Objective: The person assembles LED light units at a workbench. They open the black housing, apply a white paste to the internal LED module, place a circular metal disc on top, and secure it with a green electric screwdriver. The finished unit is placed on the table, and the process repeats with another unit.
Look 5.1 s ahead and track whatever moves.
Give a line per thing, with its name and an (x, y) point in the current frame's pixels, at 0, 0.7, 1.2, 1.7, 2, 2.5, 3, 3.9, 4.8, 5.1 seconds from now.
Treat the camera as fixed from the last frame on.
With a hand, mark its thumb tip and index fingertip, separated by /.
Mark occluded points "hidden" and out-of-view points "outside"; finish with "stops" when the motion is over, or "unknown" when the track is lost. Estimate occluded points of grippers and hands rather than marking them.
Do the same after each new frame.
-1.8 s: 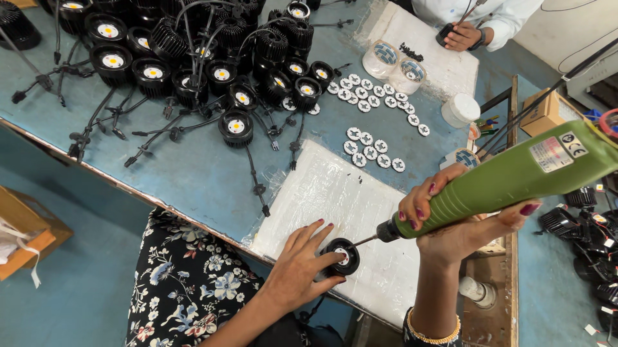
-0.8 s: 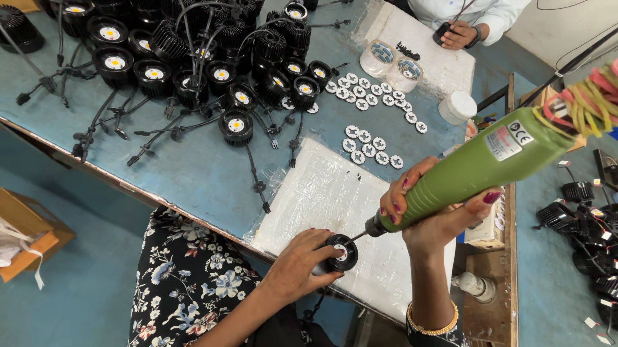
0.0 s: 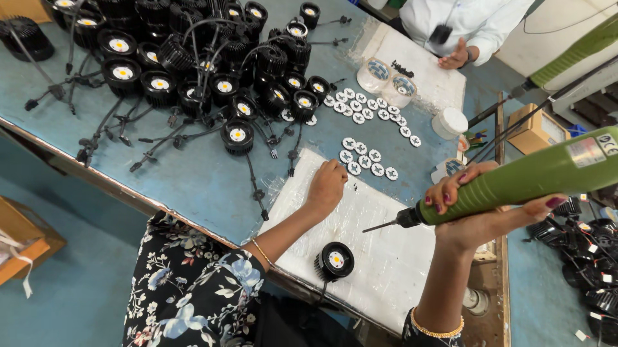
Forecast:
green electric screwdriver: (521, 181) (535, 208) (533, 214) (528, 216) (528, 213) (519, 212) (497, 209) (465, 191) (441, 183) (470, 189)
black LED housing with white disc: (335, 260) (335, 260) (335, 260) (335, 260) (335, 260) (335, 260) (339, 255) stops
left hand: (357, 168)/(355, 167) (362, 250)/(351, 244) (364, 263)/(354, 254) (359, 264)/(348, 256) (362, 267)/(346, 253) (363, 288)/(331, 224) (342, 279)/(338, 252) (341, 275)/(342, 250) stops
right hand: (559, 219)/(467, 190) (610, 254)/(507, 219) (598, 258)/(500, 210) (588, 263)/(490, 232) (587, 255)/(490, 218) (575, 252)/(484, 216) (544, 251)/(456, 219) (508, 223)/(418, 207) (456, 216)/(386, 198) (496, 225)/(418, 206)

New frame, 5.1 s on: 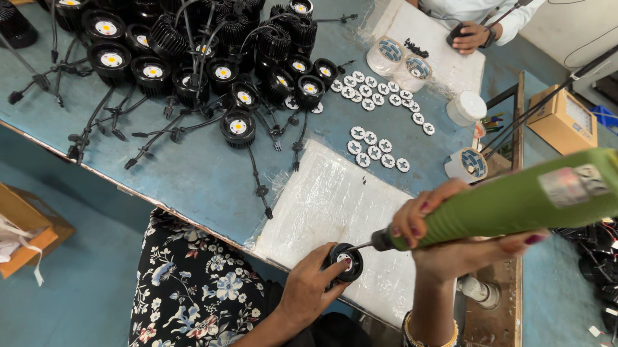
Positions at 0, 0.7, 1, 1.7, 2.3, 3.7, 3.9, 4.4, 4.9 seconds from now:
green electric screwdriver: (502, 204) (535, 233) (503, 199) (499, 201) (513, 293) (393, 231) hidden outside outside
black LED housing with white disc: (345, 262) (346, 264) (345, 262) (340, 263) (337, 271) (324, 269) (320, 275) (271, 271) (106, 41)
left hand: (347, 284)/(345, 261) (349, 286)/(346, 263) (347, 285)/(346, 261) (348, 289)/(343, 238) (342, 295)/(348, 242) (330, 295)/(328, 246) (328, 300)/(324, 246) (285, 287)/(290, 254) (140, 65)/(119, 33)
right hand: (538, 253)/(435, 219) (549, 268)/(448, 225) (540, 267)/(452, 219) (550, 308)/(447, 245) (581, 342)/(466, 277) (454, 290)/(479, 270) (454, 286)/(469, 286) (513, 294)/(534, 288) (361, 264)/(385, 253)

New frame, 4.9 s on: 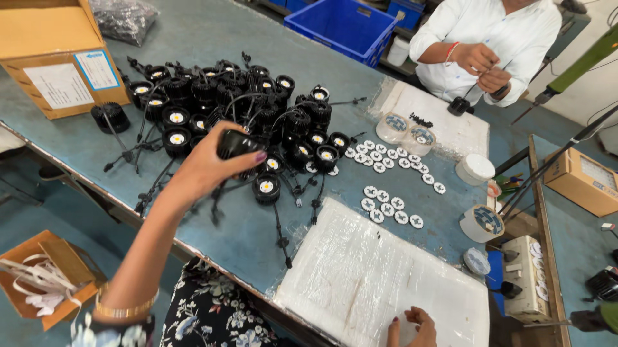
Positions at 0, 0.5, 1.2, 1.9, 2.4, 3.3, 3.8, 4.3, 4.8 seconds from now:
black LED housing with white disc: (241, 147) (299, 162) (306, 168) (288, 177) stops
black LED housing with loose wired chip: hidden hidden hidden hidden hidden hidden outside (314, 322) (283, 308)
left hand: (259, 160)/(242, 141) (322, 176)/(306, 146) (318, 181)/(298, 151) outside outside (350, 341)/(358, 317) (352, 342)/(364, 321) (323, 330)/(324, 291) (280, 305)/(295, 265)
right hand: (398, 316)/(420, 305) (398, 300)/(421, 296) (394, 305)/(413, 298) outside/(423, 343) outside outside outside (356, 338)/(352, 308) (312, 331)/outside

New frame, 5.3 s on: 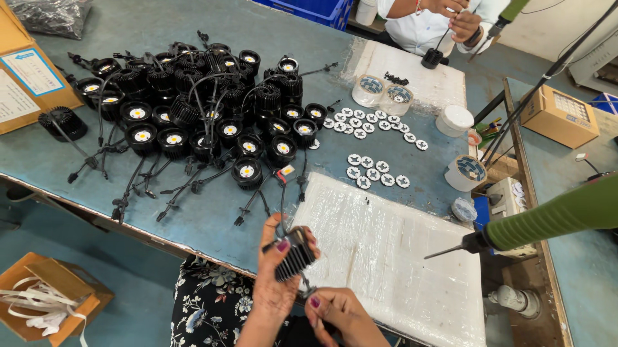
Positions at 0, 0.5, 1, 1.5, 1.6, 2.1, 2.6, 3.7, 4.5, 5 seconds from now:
black LED housing with loose wired chip: (292, 254) (304, 270) (324, 284) (340, 292) (349, 289) (357, 286) (349, 284) stops
left hand: (286, 241)/(284, 215) (310, 281)/(310, 223) (326, 294)/(333, 240) (348, 323)/(348, 255) (351, 321)/(356, 256) (355, 316)/(367, 258) (359, 299)/(348, 287) (345, 277)/(342, 274) (342, 282)/(337, 284) (350, 287)/(347, 281)
right hand: (319, 300)/(321, 326) (333, 315)/(325, 288) (331, 319)/(329, 325) (373, 310)/(371, 293) (374, 307)/(374, 283) (371, 285)/(359, 278) (354, 274)/(361, 280) (357, 277)/(356, 278) (418, 244)/(422, 230) (482, 219)/(481, 215)

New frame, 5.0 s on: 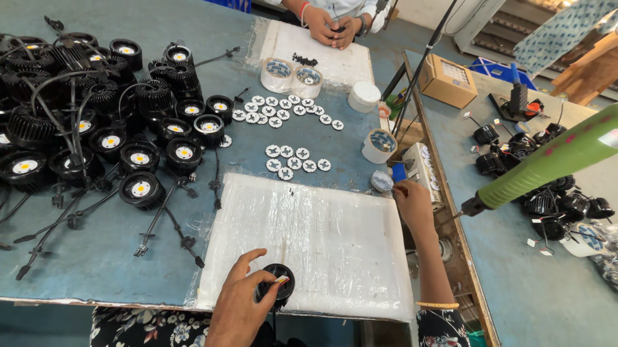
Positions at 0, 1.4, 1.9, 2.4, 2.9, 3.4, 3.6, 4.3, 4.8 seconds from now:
thin paste applicator stick: hidden (385, 189) (382, 185) (333, 244) (301, 277) (297, 279) (296, 280) (290, 282) (293, 287)
left hand: (279, 286)/(276, 280) (279, 286)/(282, 274) (282, 287)/(285, 275) (280, 286)/(277, 255) (278, 283)/(257, 251) (281, 285)/(257, 256) (279, 285)/(255, 258) (275, 291)/(253, 264) (275, 293)/(255, 267)
right hand: (395, 187)/(394, 183) (390, 189)/(384, 187) (388, 181)/(382, 180) (348, 248)/(341, 244) (316, 284)/(307, 276) (312, 286)/(306, 274) (309, 290)/(303, 274) (302, 298)/(298, 282) (308, 301)/(303, 287)

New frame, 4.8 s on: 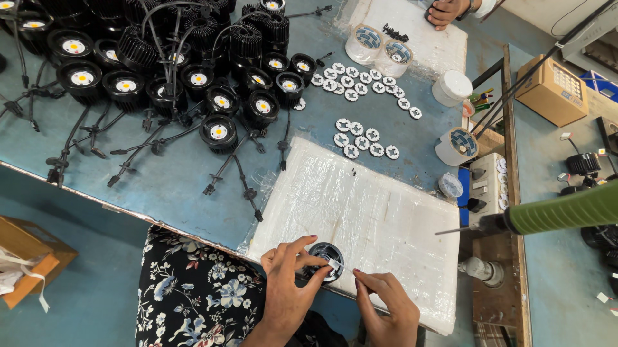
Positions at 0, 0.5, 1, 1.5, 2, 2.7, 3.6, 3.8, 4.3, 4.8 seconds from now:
thin paste applicator stick: (347, 268) (341, 273) (341, 271) (342, 275) (344, 267) (338, 272) (339, 272) (340, 273) (345, 280) (451, 200)
right hand: (359, 286)/(357, 271) (351, 292)/(349, 278) (357, 283)/(356, 271) (358, 291)/(354, 278) (358, 278)/(355, 266) (348, 291)/(346, 277) (353, 287)/(350, 274) (352, 290)/(349, 276) (362, 294)/(359, 283) (452, 207)/(453, 200)

